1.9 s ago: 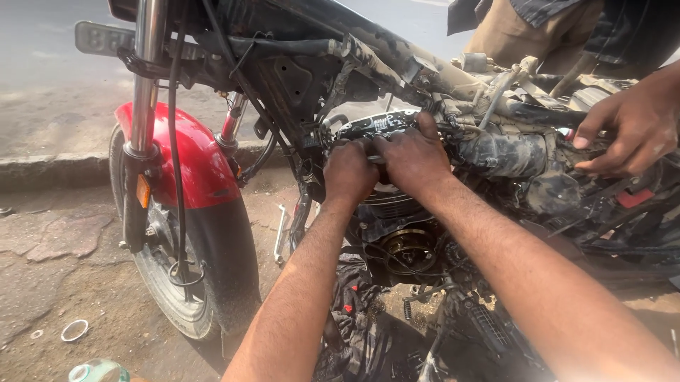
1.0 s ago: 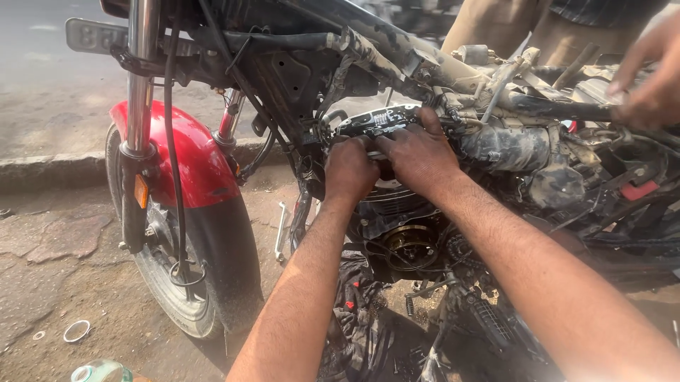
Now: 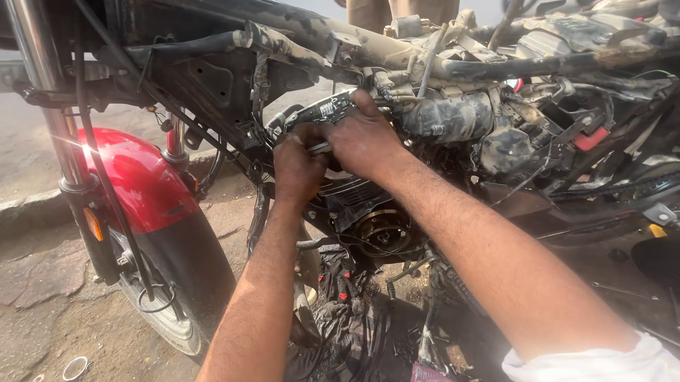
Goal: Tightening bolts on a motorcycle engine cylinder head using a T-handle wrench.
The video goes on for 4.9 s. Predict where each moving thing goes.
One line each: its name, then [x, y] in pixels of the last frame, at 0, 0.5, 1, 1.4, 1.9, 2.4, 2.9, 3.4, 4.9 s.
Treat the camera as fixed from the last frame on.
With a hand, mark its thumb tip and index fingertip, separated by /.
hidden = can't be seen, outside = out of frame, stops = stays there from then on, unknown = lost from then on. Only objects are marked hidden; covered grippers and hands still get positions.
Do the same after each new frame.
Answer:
left hand: [322, 153]/[322, 134] [321, 153]/[314, 128] [322, 150]/[316, 129] [325, 156]/[316, 126] [325, 159]/[313, 137] [337, 158]/[325, 136] stops
right hand: [338, 147]/[327, 136] [332, 147]/[326, 130] [344, 138]/[336, 138] [335, 138]/[318, 133] [349, 140]/[346, 141] [344, 147]/[343, 140] [350, 133]/[349, 136] [344, 136]/[348, 141] [333, 147]/[347, 143]

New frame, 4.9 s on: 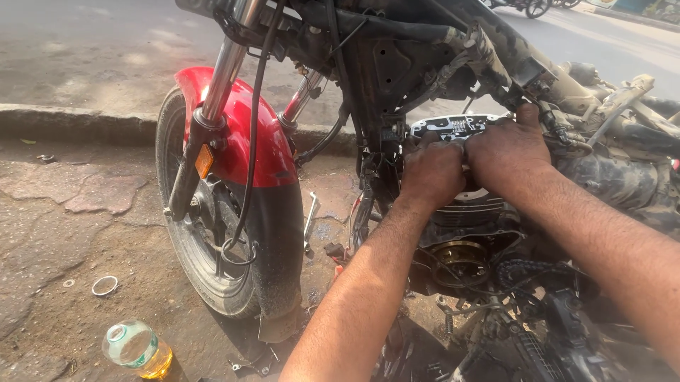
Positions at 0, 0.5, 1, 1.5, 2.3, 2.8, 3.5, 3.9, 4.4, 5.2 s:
cam sprocket with timing chain: hidden hidden hidden [482, 166] [481, 160] [482, 159] [482, 157] [477, 155] [474, 155] [464, 150]
left hand: [469, 181]/[458, 165] [454, 170]/[459, 151] [455, 168]/[461, 155] [463, 172]/[465, 154] [465, 168]/[464, 152] [474, 168]/[469, 154] [457, 166]/[460, 152] [455, 165]/[458, 151] [453, 165]/[455, 159] [445, 166]/[453, 146]
right hand: [477, 170]/[493, 171] [486, 180]/[480, 140] [477, 249]/[495, 207] [471, 234]/[487, 179] [459, 224]/[488, 176] [456, 217]/[487, 172] [462, 225]/[485, 175] [459, 221]/[483, 172] [458, 220]/[480, 171] [440, 274]/[487, 255]

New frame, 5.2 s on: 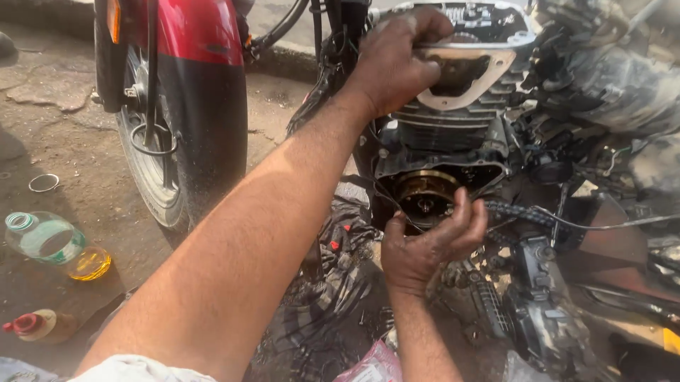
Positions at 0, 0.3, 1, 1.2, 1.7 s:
right hand: [403, 217]/[463, 197] [384, 243]/[421, 232] [385, 201]/[463, 196] stops

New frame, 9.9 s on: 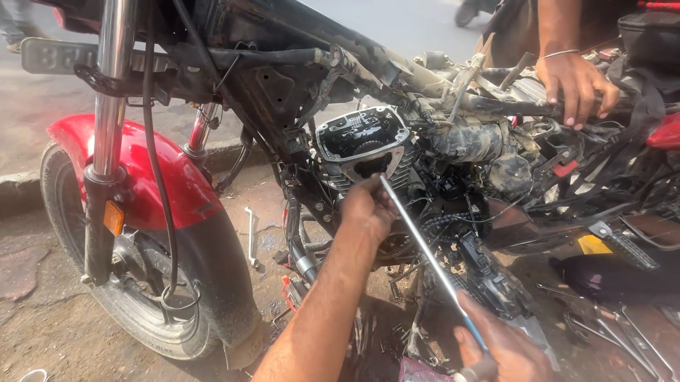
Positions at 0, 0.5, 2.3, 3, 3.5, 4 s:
T-handle socket wrench: [442, 276] [422, 250] [431, 245] [441, 241] [442, 246] [440, 240]
left hand: [375, 177]/[380, 178] [378, 171]/[386, 165] [411, 186]/[418, 209] [429, 203]/[441, 227] [431, 197]/[440, 215] [427, 193]/[434, 210]
right hand: [460, 332]/[467, 292] [431, 304]/[436, 263] [499, 371]/[518, 341] unknown

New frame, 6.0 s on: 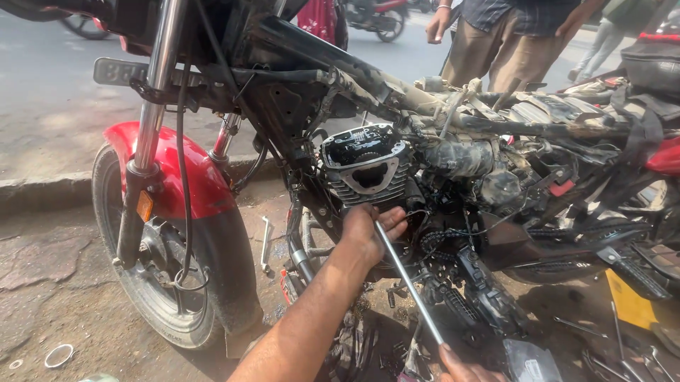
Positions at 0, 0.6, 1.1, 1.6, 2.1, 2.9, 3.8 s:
T-handle socket wrench: [416, 297] [405, 227] [386, 240] [384, 245] [396, 240] [396, 244] [391, 245]
left hand: [377, 214]/[384, 205] [365, 185]/[357, 170] [386, 221]/[397, 232] [382, 212]/[389, 220] [389, 209]/[400, 217] [392, 207]/[397, 216] [380, 198]/[386, 206]

